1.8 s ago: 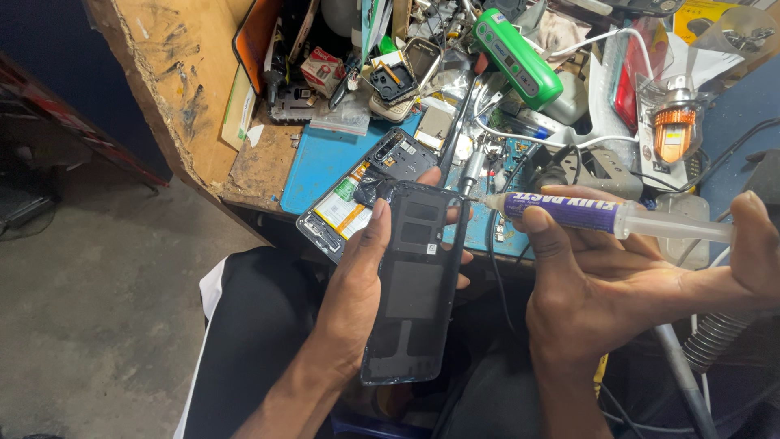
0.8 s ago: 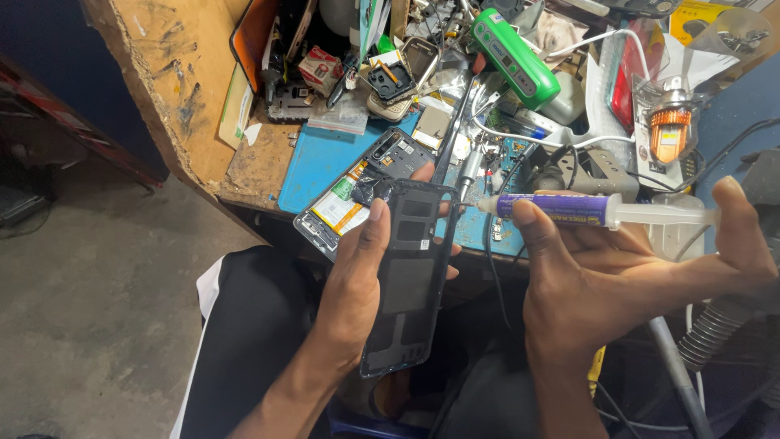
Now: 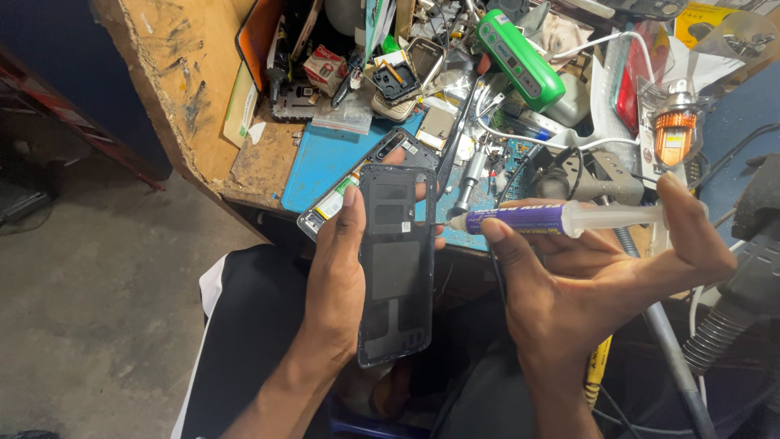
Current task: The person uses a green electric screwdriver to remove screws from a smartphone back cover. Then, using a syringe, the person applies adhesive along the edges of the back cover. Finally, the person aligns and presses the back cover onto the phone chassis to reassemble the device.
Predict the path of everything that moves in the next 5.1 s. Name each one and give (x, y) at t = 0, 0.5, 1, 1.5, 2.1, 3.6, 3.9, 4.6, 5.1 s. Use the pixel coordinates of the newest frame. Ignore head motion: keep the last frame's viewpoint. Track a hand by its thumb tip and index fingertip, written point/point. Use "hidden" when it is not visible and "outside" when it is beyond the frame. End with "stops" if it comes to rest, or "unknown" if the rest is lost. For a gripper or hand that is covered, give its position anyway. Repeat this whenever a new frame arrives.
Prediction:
purple-labeled syringe: (556, 219) (554, 226) (557, 226) (556, 229) (530, 239) (483, 259) (481, 260) (466, 271) (455, 274)
blue phone back cover: (397, 265) (396, 262) (400, 266) (396, 264) (381, 248) (335, 212) (338, 212) (350, 214) (365, 222)
left hand: (344, 186)/(398, 159) (341, 182)/(399, 158) (350, 183)/(406, 162) (347, 178)/(403, 160) (323, 163)/(379, 141) (259, 138)/(313, 107) (263, 140)/(316, 105) (275, 145)/(328, 107) (293, 152)/(343, 107)
right hand: (500, 221)/(656, 199) (500, 223)/(658, 212) (504, 218)/(651, 216) (501, 218)/(652, 229) (476, 233)/(625, 229) (433, 279)/(546, 217) (428, 280)/(541, 227) (414, 294)/(541, 219) (401, 297)/(533, 219)

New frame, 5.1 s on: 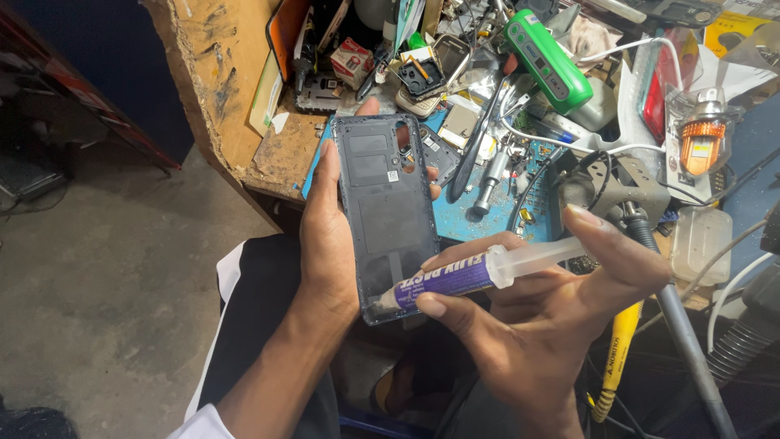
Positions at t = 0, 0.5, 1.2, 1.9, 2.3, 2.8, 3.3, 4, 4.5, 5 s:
purple-labeled syringe: (485, 271) (493, 259) (596, 232) (633, 226) (644, 223) (563, 180) (491, 56) (547, 33) (480, 59) (481, 70)
blue phone back cover: (389, 217) (398, 226) (469, 290) (483, 303) (472, 298) (330, 221) (321, 225) (338, 234) (326, 228) (313, 228)
left hand: (323, 143)/(373, 102) (334, 151)/(388, 109) (424, 204)/(481, 171) (449, 221)/(502, 190) (430, 216)/(488, 185) (247, 152)/(311, 106) (235, 166)/(302, 125) (257, 172)/(324, 133) (241, 167)/(313, 131) (231, 160)/(305, 131)
right hand: (428, 291)/(568, 219) (436, 279)/(585, 219) (533, 232)/(705, 219) (551, 225)/(762, 233) (565, 231)/(761, 236) (515, 189)/(663, 121) (463, 77)/(520, 21) (539, 22)/(588, 9) (478, 124)/(477, 78) (445, 202)/(437, 172)

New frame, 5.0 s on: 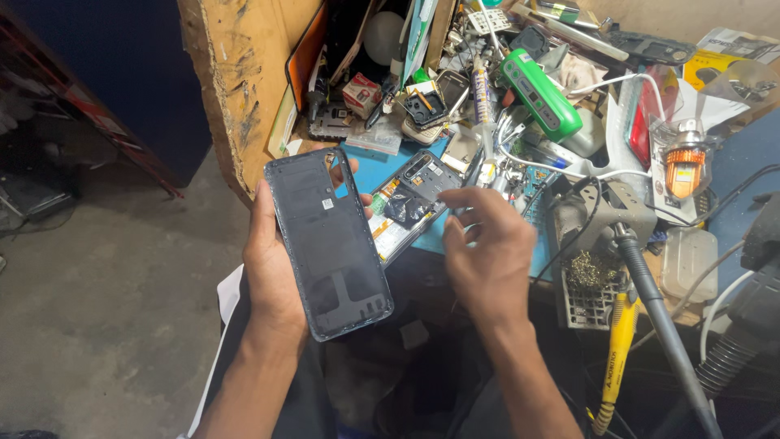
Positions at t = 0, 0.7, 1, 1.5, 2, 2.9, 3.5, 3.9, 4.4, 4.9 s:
blue phone back cover: (329, 244) (325, 252) (328, 260) (333, 259) (331, 267) (331, 278) (364, 248) (391, 221) (399, 243) (402, 242)
phone chassis with exposed battery: (402, 212) (402, 212) (402, 212) (402, 212) (402, 212) (411, 238) (473, 272) (487, 288) (506, 279) (482, 233)
left hand: (256, 180)/(323, 154) (263, 187)/(323, 166) (267, 198)/(327, 176) (270, 197)/(327, 177) (270, 203)/(326, 179) (263, 215)/(326, 188) (297, 179)/(363, 149) (332, 153)/(394, 126) (360, 182)/(409, 150) (372, 191)/(406, 154)
right hand: (451, 220)/(444, 192) (404, 210)/(422, 179) (415, 194)/(432, 163) (460, 178)/(452, 163) (443, 204)/(444, 173) (425, 275)/(439, 235) (482, 256)/(470, 235) (498, 248)/(480, 238) (529, 233)/(499, 214) (477, 176)/(471, 167)

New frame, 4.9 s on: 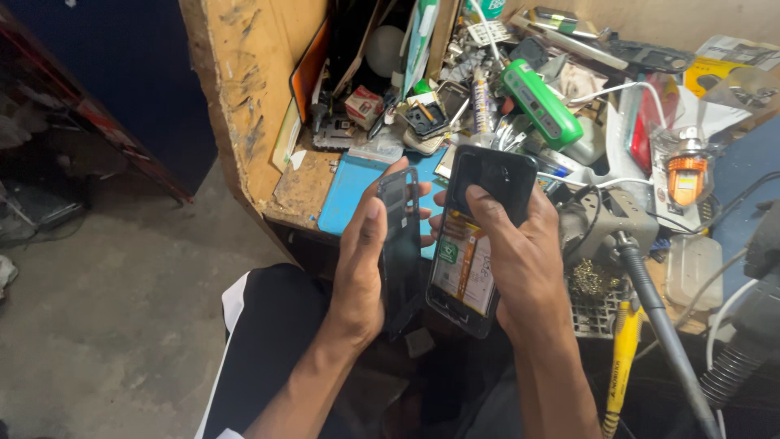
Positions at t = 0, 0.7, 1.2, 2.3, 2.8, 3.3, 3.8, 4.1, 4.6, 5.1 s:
blue phone back cover: (400, 250) (383, 245) (383, 251) (415, 269) (416, 273) (410, 270) (379, 256) (356, 218) (350, 203) (367, 208)
phone chassis with exposed battery: (479, 241) (473, 256) (475, 265) (480, 265) (477, 265) (490, 266) (502, 278) (501, 281) (496, 282) (491, 282)
left hand: (370, 200)/(405, 163) (337, 185)/(385, 158) (337, 186)/(389, 162) (393, 208)/(435, 188) (387, 205)/(437, 191) (370, 203)/(428, 182) (328, 186)/(393, 177) (303, 154)/(357, 149) (294, 148)/(329, 133) (302, 147)/(342, 125)
right hand: (474, 185)/(469, 176) (501, 202)/(467, 188) (481, 219)/(514, 160) (492, 205)/(503, 188) (486, 207)/(490, 187) (514, 207)/(497, 178) (529, 224)/(503, 182) (534, 230)/(500, 186) (548, 215)/(505, 179) (540, 212)/(499, 180)

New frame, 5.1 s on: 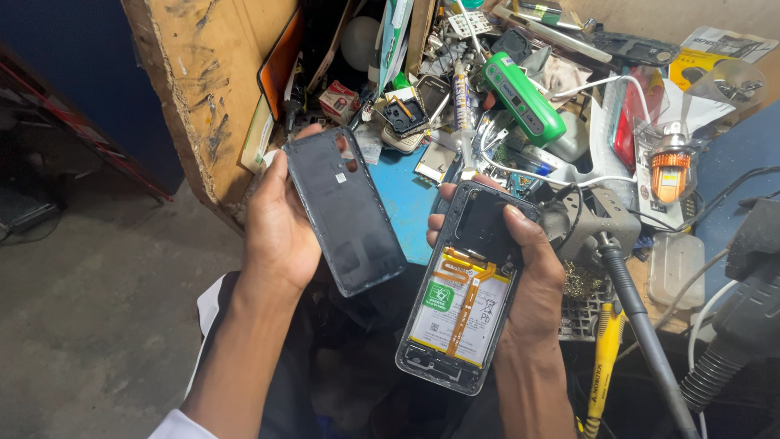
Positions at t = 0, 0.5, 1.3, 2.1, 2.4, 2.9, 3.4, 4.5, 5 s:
blue phone back cover: (345, 211) (376, 255) (422, 233) (363, 273) (341, 255) (352, 247) (360, 244) (404, 233) (369, 237)
phone chassis with exposed battery: (467, 288) (484, 288) (450, 223) (397, 274) (364, 249) (367, 243) (372, 239) hidden hidden
left hand: (275, 150)/(316, 127) (322, 179)/(378, 160) (397, 222)/(436, 198) (336, 201)/(387, 169) (295, 191)/(336, 151) (313, 171)/(337, 138) (326, 182)/(338, 137) (322, 173)/(357, 138) (289, 169)/(352, 130)
right hand: (515, 215)/(476, 181) (504, 211)/(482, 183) (396, 212)/(456, 185) (445, 226)/(444, 194) (358, 289)/(386, 211) (361, 290)/(368, 219) (368, 287)/(374, 215) (464, 229)/(389, 222) (419, 238)/(388, 224)

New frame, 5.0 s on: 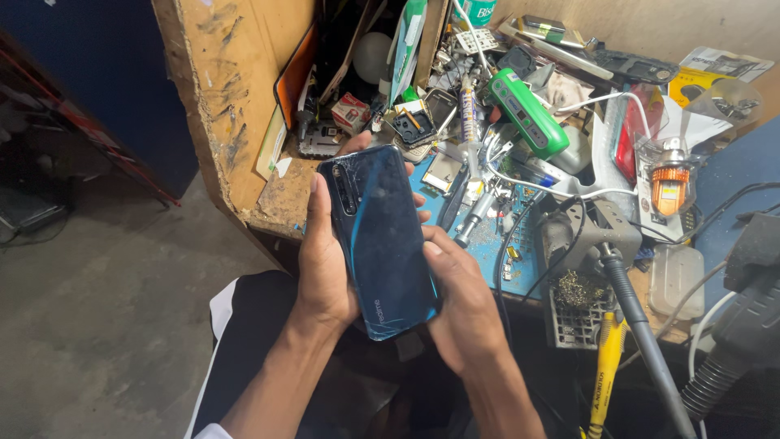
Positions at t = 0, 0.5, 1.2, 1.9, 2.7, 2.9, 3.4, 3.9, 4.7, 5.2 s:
blue phone back cover: (381, 241) (383, 243) (387, 242) (419, 225) (426, 207) (451, 202) (391, 237) (376, 236) (375, 237) (381, 240)
phone chassis with exposed battery: hidden hidden hidden (366, 241) (383, 246) (390, 253) (362, 257) hidden hidden hidden
left hand: (307, 174)/(367, 137) (315, 181)/(372, 145) (323, 184)/(376, 147) (301, 177)/(345, 141) (331, 186)/(377, 149) (357, 191)/(397, 159) (314, 185)/(368, 154) (296, 183)/(360, 142) (303, 183)/(363, 149) (316, 181)/(372, 153)
right hand: (430, 244)/(399, 229) (424, 243)/(400, 233) (391, 266)/(439, 214) (429, 260)/(426, 206) (415, 275)/(443, 201) (428, 271)/(475, 199) (372, 275)/(414, 212) (354, 280)/(396, 222) (354, 281)/(390, 224) (360, 279)/(396, 227)

